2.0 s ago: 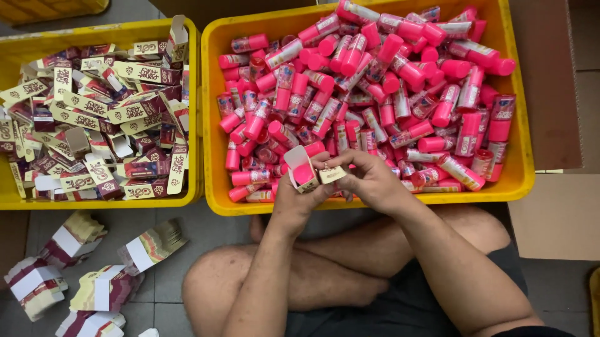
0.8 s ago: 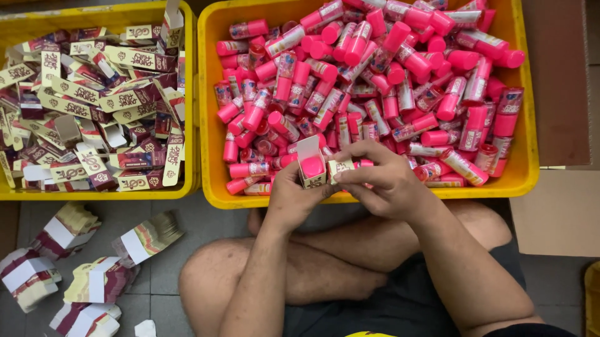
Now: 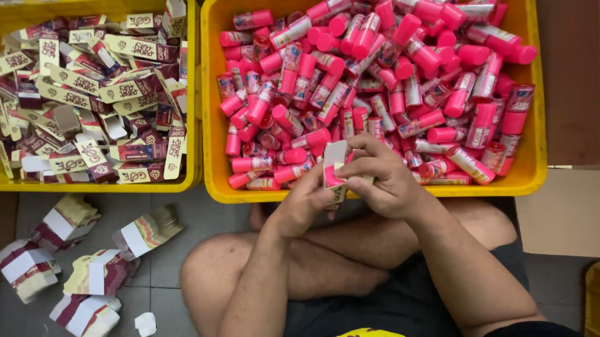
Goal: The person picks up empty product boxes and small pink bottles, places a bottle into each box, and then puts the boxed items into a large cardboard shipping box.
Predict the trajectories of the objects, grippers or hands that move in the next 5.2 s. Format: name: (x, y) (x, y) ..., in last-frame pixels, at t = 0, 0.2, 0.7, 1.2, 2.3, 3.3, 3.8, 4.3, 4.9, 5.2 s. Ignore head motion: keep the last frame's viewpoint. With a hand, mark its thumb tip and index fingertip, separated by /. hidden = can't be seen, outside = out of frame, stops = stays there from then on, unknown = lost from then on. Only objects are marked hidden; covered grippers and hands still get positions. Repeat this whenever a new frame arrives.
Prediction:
cream and maroon product box: (362, 178) (364, 177) (364, 177) hidden outside hidden hidden hidden hidden hidden
cream and maroon product box: (335, 178) (332, 177) (335, 175) (342, 184) outside hidden hidden hidden hidden hidden
cream and maroon product box: hidden hidden hidden hidden hidden hidden hidden (86, 142) (316, 173) (313, 161)
cream and maroon product box: hidden hidden hidden hidden hidden hidden hidden (117, 141) (341, 154) (329, 142)
left hand: (334, 192)/(344, 173) (336, 183)/(347, 170) (351, 204)/(345, 161) (371, 217)/(358, 168) outside (577, 139)/(591, 114) (181, 143)/(171, 138) (97, 150)/(91, 153) (330, 195)/(306, 166) (350, 170)/(330, 146)
right hand: (346, 181)/(333, 174) (342, 184)/(338, 171) (338, 187)/(335, 172) (362, 215)/(341, 194) outside (551, 127)/(562, 106) (294, 140)/(294, 130) (134, 147)/(128, 135) (339, 177)/(330, 139) (373, 157)/(367, 128)

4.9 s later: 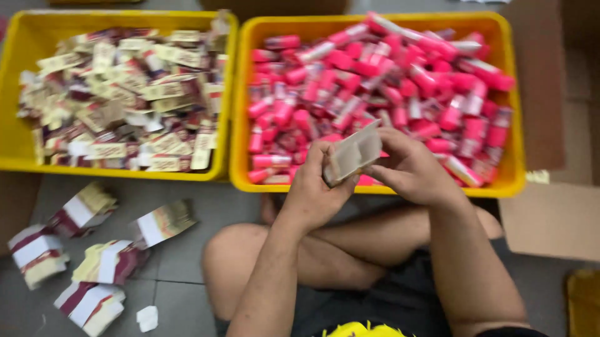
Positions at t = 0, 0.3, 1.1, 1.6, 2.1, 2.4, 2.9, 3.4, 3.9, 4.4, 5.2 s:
cream and maroon product box: (343, 163) (338, 158) (307, 156) (351, 174) (359, 178) (356, 173) (352, 169) (351, 172) (356, 178) (358, 176) (341, 166)
cream and maroon product box: (367, 147) (353, 143) (317, 140) (364, 159) (369, 160) (372, 161) (365, 155) (365, 156) (370, 164) (379, 168) (369, 168)
small pink bottle: hidden hidden (365, 157) (397, 156) (379, 160) (359, 172) (351, 168) (351, 171) (356, 177) (358, 175) (342, 165)
small pink bottle: hidden hidden hidden (410, 179) (410, 179) (410, 179) (413, 189) (415, 148) (401, 155) (378, 176) hidden
left hand: (355, 181)/(336, 155) (370, 168)/(353, 147) (335, 153)/(316, 146) (365, 180)/(356, 157) (372, 189)/(367, 166) (370, 179)/(359, 160) (369, 176)/(353, 158) (368, 178)/(353, 160) (369, 184)/(361, 163) (372, 183)/(367, 159) (372, 178)/(358, 160)
right hand: (363, 169)/(357, 135) (389, 163)/(385, 138) (376, 170)/(369, 154) (411, 160)/(434, 168) (386, 152)/(398, 179) (417, 141)/(407, 146) (422, 192)/(409, 187) (409, 180)/(404, 125) (399, 167)/(401, 142) (387, 169)/(365, 156) (372, 175)/(367, 161)

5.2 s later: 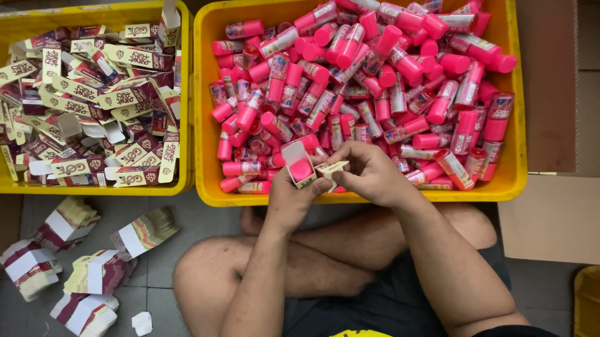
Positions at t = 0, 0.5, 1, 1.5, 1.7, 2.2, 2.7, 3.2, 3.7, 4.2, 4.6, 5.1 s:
cream and maroon product box: (300, 170) (303, 170) (308, 174) (299, 171) (312, 174) (321, 184) (321, 178) (333, 180) (555, 256) outside (530, 109) hidden
cream and maroon product box: (332, 170) (331, 167) (336, 172) (335, 161) (354, 166) (347, 179) (348, 177) (364, 192) outside outside hidden hidden
left hand: (333, 183)/(321, 160) (335, 189)/(319, 167) (339, 195)/(325, 172) (334, 183)/(321, 166) (337, 193)/(324, 176) (324, 184)/(338, 168) (340, 194)/(333, 165) (361, 207)/(345, 166) (588, 264)/(595, 232) outside (592, 173)/(593, 146) (572, 170)/(582, 132)
right hand: (335, 177)/(329, 162) (336, 191)/(324, 162) (333, 184)/(329, 182) (340, 163)/(331, 160) (356, 177)/(341, 155) (327, 188)/(327, 154) (325, 184)/(319, 175) (374, 202)/(337, 167) (547, 300)/outside outside (523, 117)/(525, 105) (503, 126)/(501, 116)

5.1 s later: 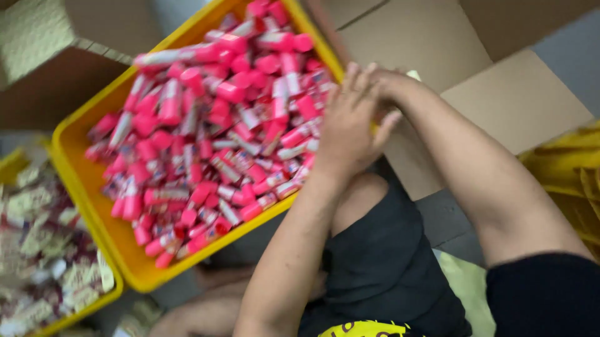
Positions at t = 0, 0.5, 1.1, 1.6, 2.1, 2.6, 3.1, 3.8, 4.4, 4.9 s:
cream and maroon product box: hidden hidden (85, 245) (116, 236) (176, 201) (176, 194) (191, 200) (199, 203) (210, 194) (207, 205)
small pink bottle: hidden hidden hidden hidden (258, 198) (266, 198) (220, 182) (200, 183) (214, 189) hidden
left hand: (395, 115)/(382, 78) (110, 235)/(105, 228) (95, 265)/(82, 254) (109, 267)/(74, 233) (191, 213)/(177, 200) (192, 203)/(177, 195) (201, 209)/(181, 194) (210, 211)/(191, 193) (215, 211)/(195, 192) (211, 213)/(197, 192)
right hand: (366, 84)/(366, 74) (216, 175)/(202, 170) (91, 242)/(95, 244) (128, 230)/(113, 218) (255, 202)/(257, 194) (269, 204)/(264, 207) (230, 178)/(219, 151) (215, 180)/(198, 159) (195, 208)/(183, 187) (210, 207)/(197, 200)

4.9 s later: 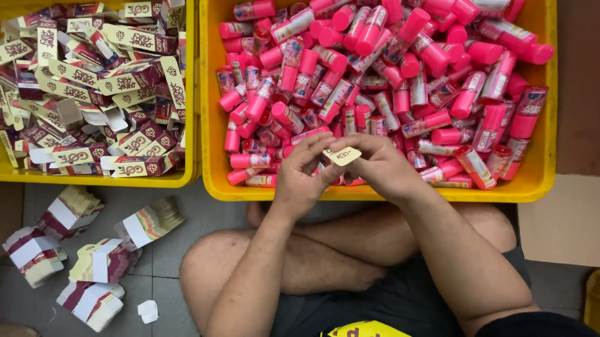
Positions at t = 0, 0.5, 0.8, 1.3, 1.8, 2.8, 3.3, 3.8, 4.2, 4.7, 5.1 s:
cream and maroon product box: (341, 157) (342, 159) (342, 155) (342, 159) (464, 181) (549, 110) hidden hidden hidden hidden hidden
cream and maroon product box: (140, 168) (140, 168) (140, 168) (140, 168) hidden hidden hidden (117, 145) (130, 130) (251, 126) (351, 150)
small pink bottle: hidden hidden hidden hidden hidden hidden hidden hidden hidden (296, 96) (404, 130)
left hand: (345, 169)/(334, 139) (345, 172)/(338, 143) (347, 173)/(334, 139) (347, 181)/(336, 145) (443, 195)/(453, 160) (547, 173)/(585, 142) (244, 156)/(231, 142) (118, 150)/(107, 141) (171, 141)/(146, 117) (280, 140)/(250, 117) (356, 165)/(351, 130)
right hand: (342, 161)/(333, 148) (343, 168)/(336, 150) (348, 159)/(337, 150) (348, 167)/(346, 160) (455, 196)/(477, 148) (563, 125)/(549, 101) (337, 160)/(331, 153) (146, 146)/(151, 137) (219, 157)/(195, 101) (289, 111)/(288, 83) (385, 139)/(413, 106)

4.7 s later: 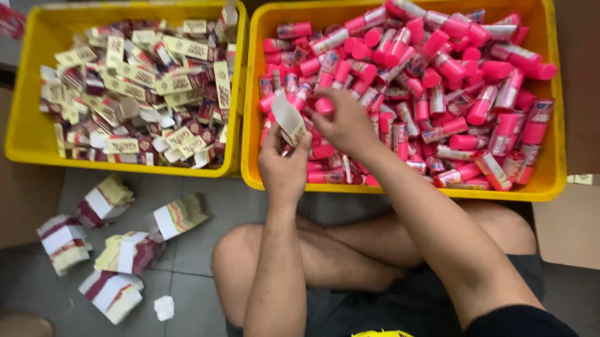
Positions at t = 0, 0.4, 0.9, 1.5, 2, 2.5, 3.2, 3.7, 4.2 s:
cream and maroon product box: (291, 124) (384, 138) (389, 136) (387, 143) (391, 136) (395, 132) outside outside hidden
small pink bottle: (323, 106) (415, 130) (374, 158) hidden hidden hidden hidden hidden hidden
left hand: (310, 138)/(286, 120) (373, 164)/(370, 133) (369, 168)/(368, 140) (381, 171)/(371, 143) (377, 170)/(366, 141) (381, 171)/(368, 141) (594, 188)/outside (552, 187)/(572, 137) (197, 139)/(178, 135)
right hand: (317, 118)/(317, 96) (399, 137)/(422, 112) (384, 148)/(369, 137) (370, 161)/(364, 150) (370, 158)/(367, 144) (379, 167)/(369, 148) outside (586, 145)/(581, 118) (307, 128)/(300, 116)

